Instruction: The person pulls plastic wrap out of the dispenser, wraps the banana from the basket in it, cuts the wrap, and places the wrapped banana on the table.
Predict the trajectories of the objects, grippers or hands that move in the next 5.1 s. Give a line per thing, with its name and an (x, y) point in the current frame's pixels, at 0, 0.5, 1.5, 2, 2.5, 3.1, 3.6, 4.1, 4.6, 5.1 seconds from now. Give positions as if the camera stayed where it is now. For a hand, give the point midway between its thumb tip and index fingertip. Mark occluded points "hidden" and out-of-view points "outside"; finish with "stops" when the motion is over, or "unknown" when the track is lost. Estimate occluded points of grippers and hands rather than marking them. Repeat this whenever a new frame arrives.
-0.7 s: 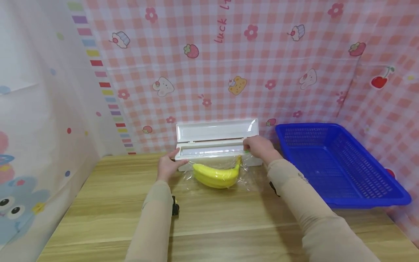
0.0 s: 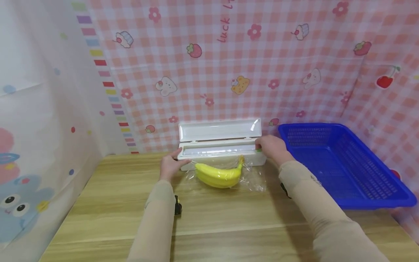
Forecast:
right hand: (259, 149) (258, 148) (261, 149) (252, 152) (252, 152) (252, 152) (251, 152) (251, 153) (251, 152) (246, 152)

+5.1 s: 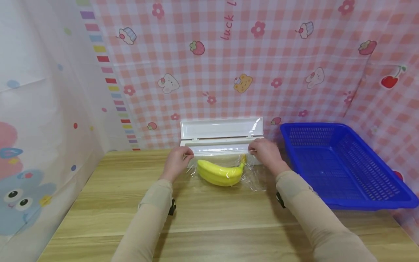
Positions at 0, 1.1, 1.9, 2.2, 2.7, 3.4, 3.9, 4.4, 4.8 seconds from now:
yellow banana bunch: (221, 174) (221, 174) (221, 174) (221, 174) (221, 174) (224, 173) (224, 175) (225, 180) (226, 187)
clear plastic wrap sheet: (223, 172) (223, 172) (223, 172) (224, 172) (224, 172) (226, 173) (226, 175) (226, 179) (227, 186)
left hand: (193, 155) (193, 156) (196, 162) (196, 162) (193, 159) (218, 163) (216, 166) (216, 174) (217, 184)
right hand: (247, 151) (249, 154) (250, 159) (250, 159) (246, 156) (231, 166) (230, 170) (230, 177) (232, 185)

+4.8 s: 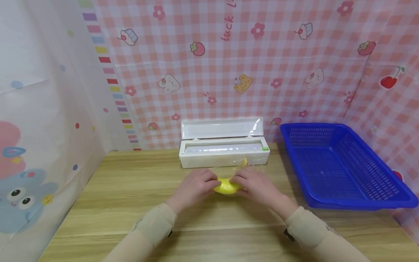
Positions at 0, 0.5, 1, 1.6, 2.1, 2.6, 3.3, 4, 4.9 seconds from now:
yellow banana bunch: (226, 186) (227, 189) (225, 189) (222, 191) (222, 192) (220, 193) stops
clear plastic wrap sheet: (227, 186) (227, 187) (226, 186) (222, 188) (221, 189) (220, 191) stops
left hand: (217, 183) (216, 193) (219, 199) (218, 172) (215, 166) (216, 174) (222, 175) (222, 176) (219, 166)
right hand: (232, 184) (235, 189) (236, 193) (241, 180) (242, 177) (234, 172) (229, 169) stops

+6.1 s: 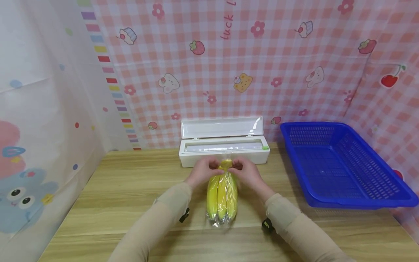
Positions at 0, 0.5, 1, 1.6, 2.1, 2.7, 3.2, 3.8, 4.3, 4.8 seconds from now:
left hand: (221, 168) (221, 168) (221, 166) (220, 166) (218, 168) (217, 172) (216, 174) (216, 177) (218, 180) (221, 181)
right hand: (227, 166) (227, 166) (228, 165) (227, 167) (226, 168) (229, 176) (230, 171) (224, 179) (227, 179) (222, 179)

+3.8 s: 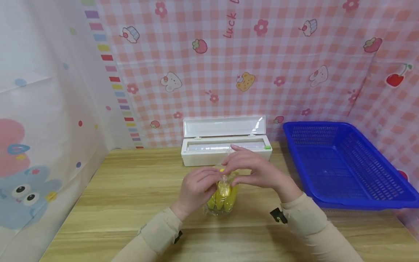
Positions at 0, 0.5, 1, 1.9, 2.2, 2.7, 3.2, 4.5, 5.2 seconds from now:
yellow banana bunch: (223, 193) (223, 193) (224, 195) (224, 195) (225, 195) (225, 193) (227, 193) (228, 194) (230, 197)
left hand: (218, 176) (220, 179) (223, 180) (223, 186) (224, 188) (223, 190) (224, 196) (227, 200) (229, 204)
right hand: (226, 178) (229, 178) (224, 178) (221, 178) (223, 170) (239, 159) (235, 161) (237, 162) (224, 168)

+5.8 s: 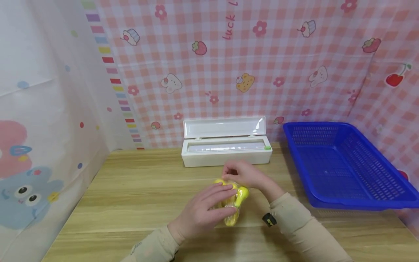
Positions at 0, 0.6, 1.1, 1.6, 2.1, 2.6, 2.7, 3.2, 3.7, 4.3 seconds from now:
yellow banana bunch: (231, 199) (231, 201) (231, 204) (226, 201) (223, 199) (222, 199) (222, 199) (222, 196) (220, 182) (218, 185)
clear plastic wrap sheet: (232, 198) (232, 200) (231, 202) (226, 200) (223, 199) (222, 199) (222, 199) (222, 196) (220, 182) (218, 185)
left hand: (232, 206) (231, 209) (229, 213) (223, 208) (221, 206) (219, 206) (219, 207) (216, 204) (217, 186) (218, 183)
right hand: (222, 176) (222, 180) (221, 182) (224, 171) (228, 187) (226, 190) (226, 190) (228, 188) (226, 179) (219, 182)

